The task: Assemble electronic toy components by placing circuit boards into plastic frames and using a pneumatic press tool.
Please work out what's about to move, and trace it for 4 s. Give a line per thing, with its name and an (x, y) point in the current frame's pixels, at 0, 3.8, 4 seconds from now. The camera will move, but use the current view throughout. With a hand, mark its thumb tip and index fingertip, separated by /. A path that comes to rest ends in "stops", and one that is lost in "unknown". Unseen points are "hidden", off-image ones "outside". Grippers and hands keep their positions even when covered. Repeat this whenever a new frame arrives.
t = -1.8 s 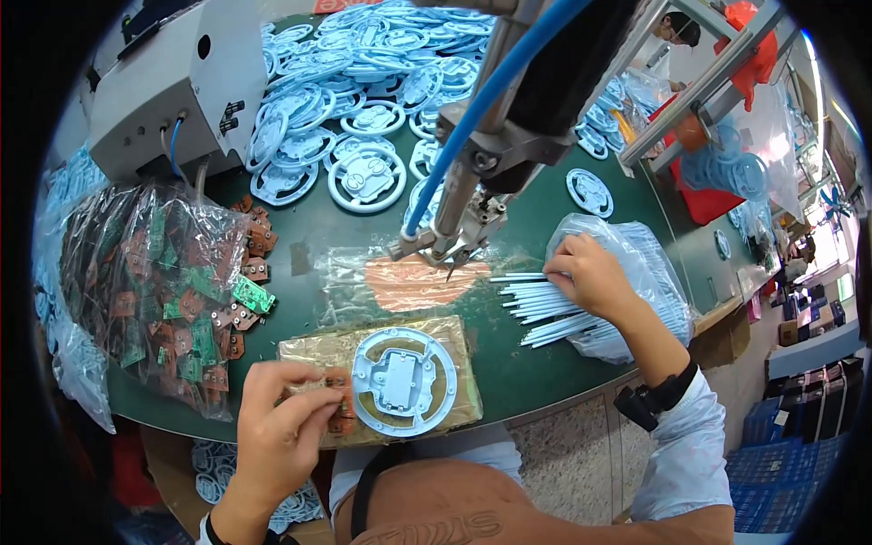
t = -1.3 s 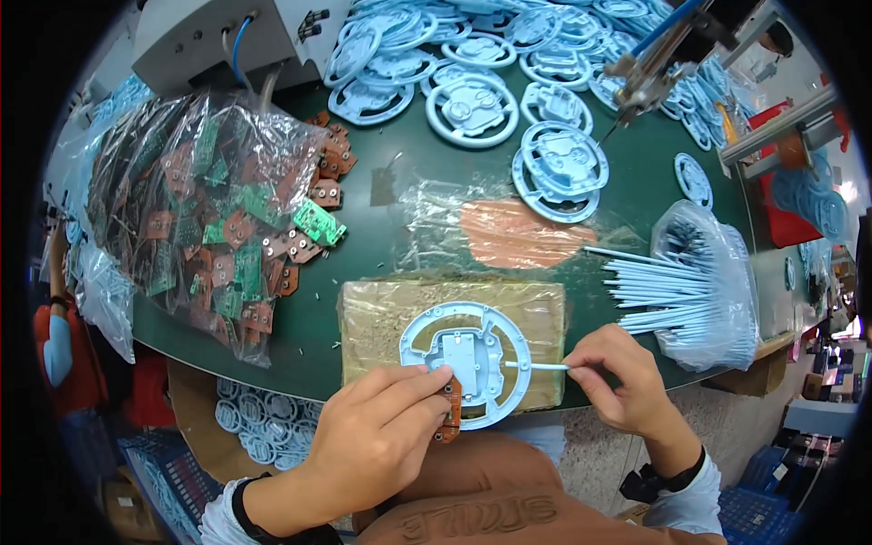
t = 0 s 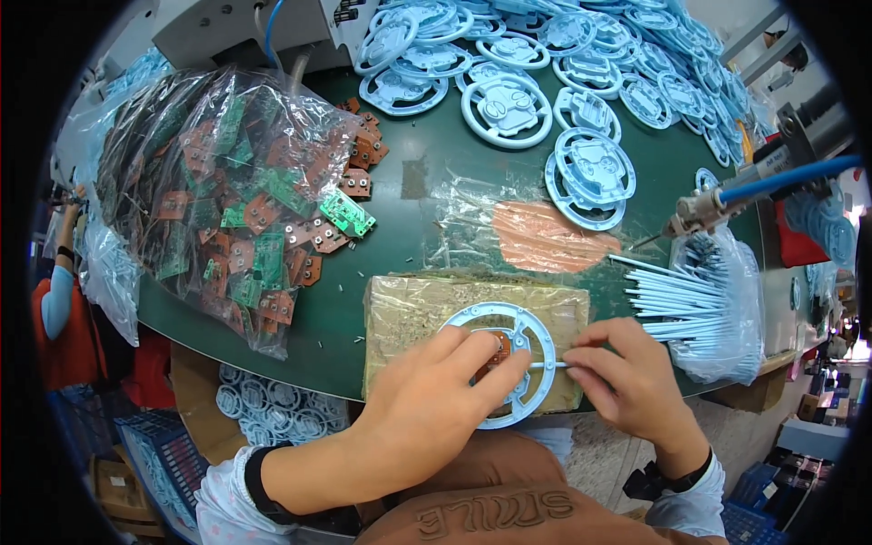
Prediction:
light blue steering wheel back frame: (497, 365) (507, 345) (508, 342)
brown and green circuit board: (493, 354) (508, 346) (509, 342)
light blue plastic rod: (561, 365) (577, 337) (577, 337)
black pneumatic screwdriver with blue hose: (790, 157) hidden (670, 507)
left hand: (491, 404)/(515, 368) (499, 417)/(493, 358) (498, 416)/(490, 359)

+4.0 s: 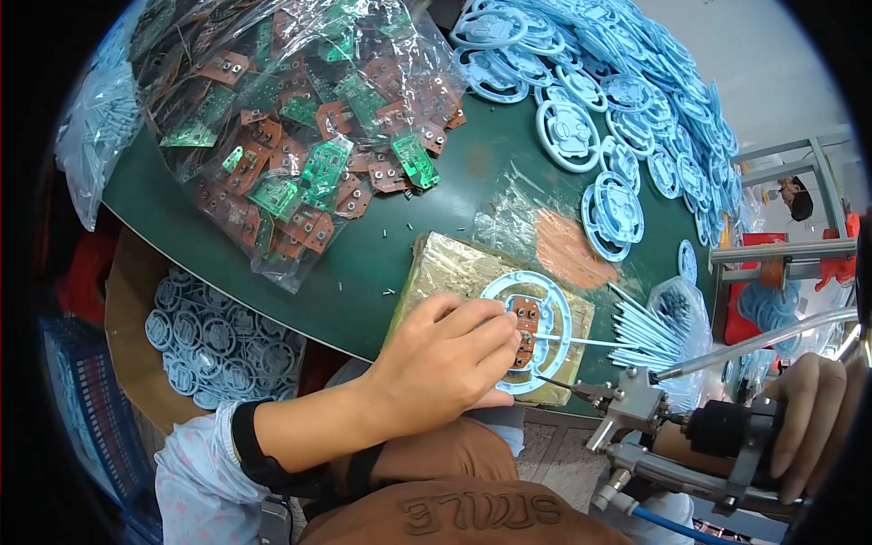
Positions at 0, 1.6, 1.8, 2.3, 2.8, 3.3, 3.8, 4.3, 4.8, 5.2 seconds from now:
light blue steering wheel back frame: (525, 331) (527, 332) (525, 332) (524, 329) (527, 341) (527, 341) (527, 341) (526, 355) (535, 369) (538, 382)
light blue steering wheel front cover: (567, 134) (567, 134) (567, 134) (567, 134) (592, 141) (544, 117) (617, 293) (555, 345) (556, 365) (553, 376)
black pneumatic screwdriver with blue hose: (722, 431) hidden hidden (683, 412) (828, 289) (801, 217) (818, 168) stops
left hand: (498, 400)/(510, 342) (501, 400)/(514, 341) (503, 401)/(514, 343) (502, 398)/(512, 339) (588, 166)/(590, 119) (549, 116)/(522, 102) (570, 309)/(563, 269) (511, 337)/(525, 317) (522, 367)/(532, 345) (535, 398)/(534, 370)

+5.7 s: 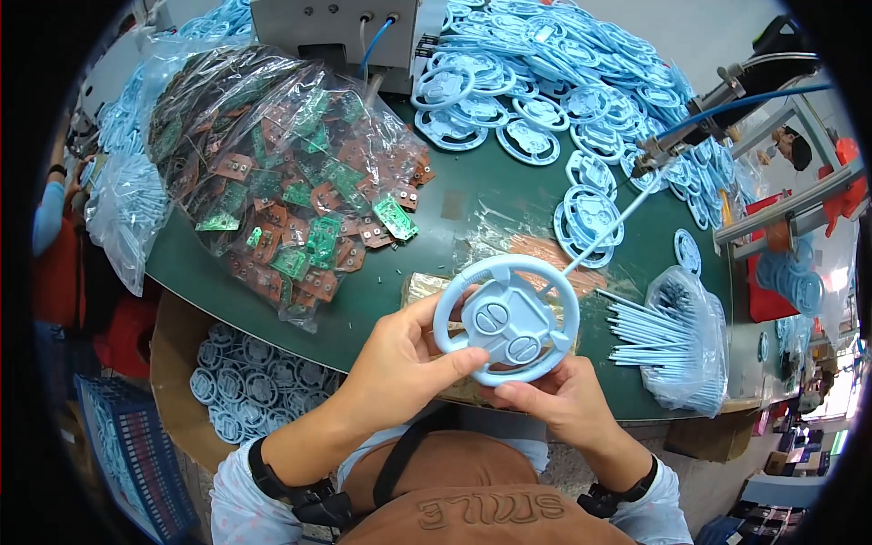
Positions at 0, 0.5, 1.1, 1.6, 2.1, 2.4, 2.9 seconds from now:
light blue steering wheel back frame: (505, 326) (474, 340) (486, 328) (476, 353) (470, 353) (481, 347) (487, 342)
light blue plastic rod: (612, 226) (619, 257) (447, 422) hidden hidden hidden hidden
light blue steering wheel front cover: (505, 320) (491, 331) (496, 335) (491, 356) (487, 348) (493, 341) (468, 344)
black pneumatic screwdriver with blue hose: (736, 95) (736, 95) (736, 95) (736, 95) (736, 95) (747, 168) (621, 376)
left hand: (485, 355)/(483, 292) (449, 367)/(441, 323) (445, 335)/(464, 265) (440, 407)/(502, 328) (433, 416)/(492, 327) (439, 406)/(495, 312) (465, 382)/(510, 303)
right hand: (496, 391)/(489, 360) (525, 347)/(517, 322) (478, 370)/(483, 335) (832, 260)/(836, 232) (845, 181)/(829, 149) (819, 153)/(763, 106) unknown

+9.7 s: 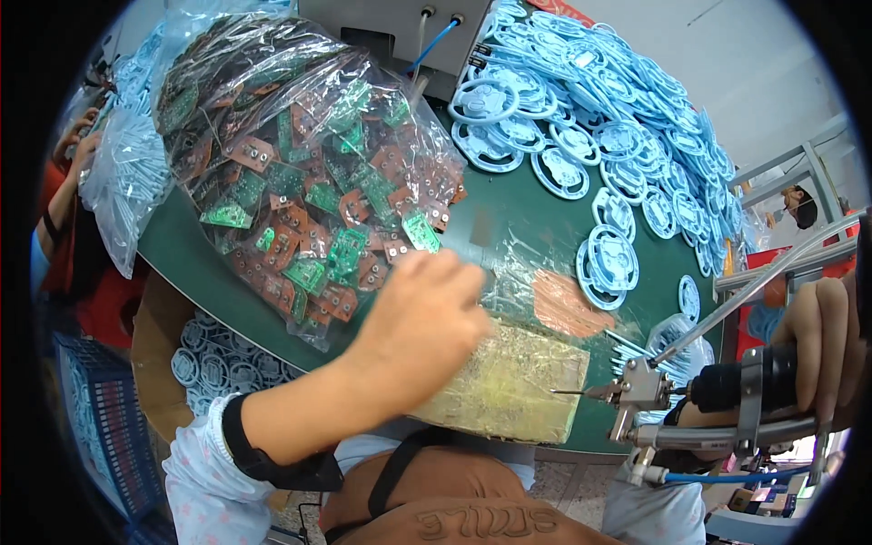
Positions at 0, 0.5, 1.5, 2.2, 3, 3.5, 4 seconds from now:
black pneumatic screwdriver with blue hose: (729, 386) (758, 278) (772, 209) stops
brown and green circuit board: (421, 232) (429, 279) (446, 379) (478, 385) (485, 437) (494, 439) (503, 425)
light blue steering wheel back frame: hidden hidden (673, 297) (539, 394) (510, 394) (513, 393) (521, 391)
light blue plastic rod: hidden hidden (630, 344) (628, 341) (570, 412) (581, 408) (585, 406)
left hand: (466, 334)/(468, 327) (420, 249)/(439, 236) (444, 396)/(455, 382) (464, 395)/(488, 382) (476, 440)/(487, 429) (481, 443)/(495, 427) (491, 438)/(507, 418)

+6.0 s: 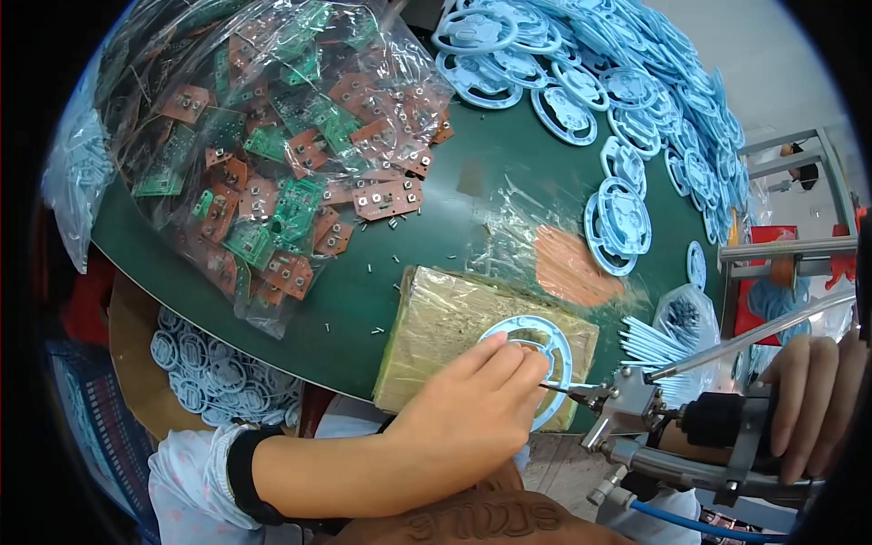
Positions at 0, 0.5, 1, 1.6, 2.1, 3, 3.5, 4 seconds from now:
black pneumatic screwdriver with blue hose: (722, 422) (728, 404) (734, 390) (702, 359) (706, 469) (686, 457) (675, 450) hidden
left hand: (507, 418)/(533, 384) (504, 413)/(523, 379) (487, 435)/(493, 380) (496, 436)/(500, 379) (500, 431)/(504, 373) (500, 428)/(506, 371) (500, 431)/(506, 375) (606, 298)/(607, 265)

